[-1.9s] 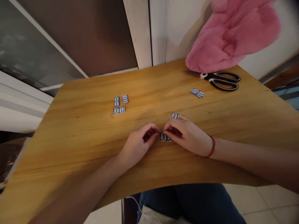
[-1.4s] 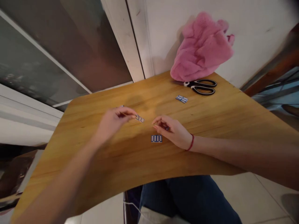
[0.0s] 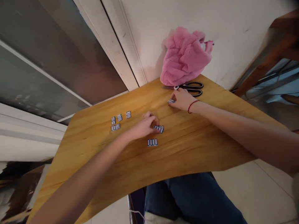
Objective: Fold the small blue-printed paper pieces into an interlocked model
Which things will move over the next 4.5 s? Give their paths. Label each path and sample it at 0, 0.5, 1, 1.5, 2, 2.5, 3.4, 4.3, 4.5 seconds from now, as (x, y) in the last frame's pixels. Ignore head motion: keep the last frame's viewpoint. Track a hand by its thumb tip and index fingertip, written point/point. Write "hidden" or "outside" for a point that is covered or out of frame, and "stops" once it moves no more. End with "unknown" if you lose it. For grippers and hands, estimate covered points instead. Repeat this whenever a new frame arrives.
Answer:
blue-printed paper piece: (152, 142) (152, 142) (152, 142) (152, 142) (152, 144) (150, 144) (150, 140) (152, 136) (150, 134)
blue-printed paper piece: (158, 129) (154, 129) (146, 135) (148, 140) (148, 140) (147, 143) hidden hidden hidden
blue-printed paper piece: (171, 101) (169, 103) (155, 117) (155, 121) (156, 122) (156, 123) (152, 135) (150, 127) (151, 129)
left hand: (159, 132)/(158, 126) (156, 132)/(155, 129) (147, 136)/(148, 134) (152, 142)/(152, 143) (152, 142)/(150, 139) (150, 144)/(149, 143) (154, 143)/(149, 133) (149, 138)/(147, 135) (148, 137)/(146, 135)
right hand: (168, 103)/(172, 100) (168, 105)/(169, 103) (152, 118)/(153, 117) (152, 123)/(153, 125) (152, 125)/(152, 125) (152, 126)/(152, 126) (152, 136)/(148, 138) (152, 125)/(149, 128) (152, 126)/(148, 129)

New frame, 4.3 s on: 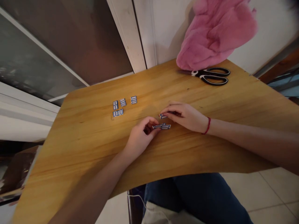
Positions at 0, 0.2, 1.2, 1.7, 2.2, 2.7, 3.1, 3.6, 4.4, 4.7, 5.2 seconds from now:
blue-printed paper piece: (162, 126) (160, 124) (157, 120) (147, 114) (157, 121) (160, 120) (160, 121) (159, 123) stops
left hand: (159, 128)/(157, 125) (158, 127)/(156, 125) (158, 123)/(154, 121) (148, 116)/(147, 117) (154, 122)/(151, 117) (155, 124)/(157, 121) (151, 127)/(155, 126) (155, 129)/(151, 124) (154, 124)/(157, 124) (157, 127)/(157, 124) (156, 126)/(157, 126)
right hand: (165, 114)/(161, 117) (166, 115)/(159, 118) (164, 117)/(158, 116) (166, 111)/(160, 108) (163, 120)/(155, 119) (163, 120)/(160, 120) (164, 122)/(159, 122) stops

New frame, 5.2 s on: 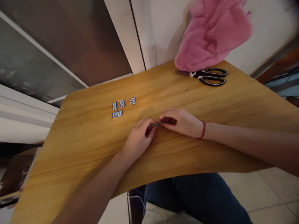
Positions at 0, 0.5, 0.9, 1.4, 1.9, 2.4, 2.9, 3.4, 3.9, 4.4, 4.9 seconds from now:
blue-printed paper piece: (158, 124) (158, 123) (158, 119) (137, 110) (137, 111) (137, 102) (144, 111) (162, 130) (172, 144) (172, 145) (167, 126)
left hand: (155, 127)/(156, 127) (155, 126)/(155, 125) (147, 119)/(148, 121) (129, 111)/(127, 110) (107, 95)/(107, 91) (141, 101)/(133, 93) (150, 107)/(142, 98) (166, 123)/(156, 109) (174, 139)/(164, 121) (177, 141)/(165, 123) (173, 125)/(160, 111)
right hand: (163, 124)/(159, 123) (162, 123)/(159, 123) (159, 120)/(157, 118) (161, 115)/(158, 115) (162, 110)/(158, 109) (165, 105)/(161, 105) (166, 102)/(163, 104) (167, 102)/(163, 103) (168, 103)/(164, 104) (176, 115)/(172, 114) (181, 117)/(177, 114)

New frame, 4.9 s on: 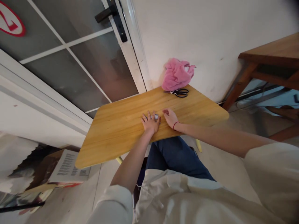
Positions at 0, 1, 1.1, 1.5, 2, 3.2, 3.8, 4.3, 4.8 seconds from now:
blue-printed paper piece: (156, 117) (155, 117) (155, 117) (150, 115) stops
left hand: (160, 117)/(154, 112) (142, 108)/(141, 103) (137, 108)/(138, 104) (140, 106)/(144, 103) (139, 107)/(144, 103) (141, 103)/(143, 100) (147, 113)/(145, 111) (147, 115)/(144, 111) (149, 115)/(146, 112)
right hand: (164, 113)/(162, 111) (162, 109)/(160, 108) (160, 107)/(157, 105) (147, 105)/(146, 103) (148, 103)/(144, 105) (151, 103)/(150, 103) stops

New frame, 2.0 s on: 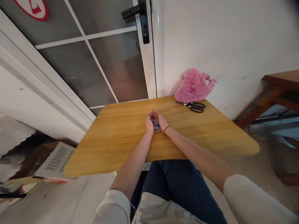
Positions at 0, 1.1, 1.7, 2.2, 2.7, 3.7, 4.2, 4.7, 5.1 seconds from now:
blue-printed paper piece: (156, 126) (158, 126) (157, 127) (157, 127) (157, 127) (158, 130) (158, 126) (154, 118) (154, 119)
left hand: (148, 114)/(153, 110) (152, 110)/(154, 107) (156, 123)/(153, 120) (155, 124)/(152, 120) (157, 125)/(154, 121) (158, 133)/(155, 127) (158, 128)/(156, 126) (156, 121)/(156, 117) (155, 121)/(155, 115)
right hand: (158, 111)/(153, 113) (162, 113)/(160, 112) (161, 113)/(160, 113) (162, 112)/(160, 112) (163, 112)/(162, 112) (164, 112)/(162, 111) (162, 112)/(161, 111) (156, 112)/(154, 114) (156, 114)/(154, 114)

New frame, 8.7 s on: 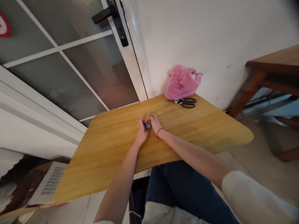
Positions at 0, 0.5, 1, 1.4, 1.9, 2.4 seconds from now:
blue-printed paper piece: (147, 126) (148, 127) (146, 125) (146, 125) (145, 125) (143, 119)
left hand: (151, 128)/(145, 116) (148, 130)/(145, 118) (147, 127)/(144, 119) (146, 127)/(145, 119) (146, 127)/(144, 119) (143, 121)/(139, 117)
right hand: (149, 115)/(149, 115) (148, 116)/(147, 117) (148, 116)/(148, 116) (147, 119)/(148, 116) (146, 120)/(146, 116) (141, 120)/(145, 121)

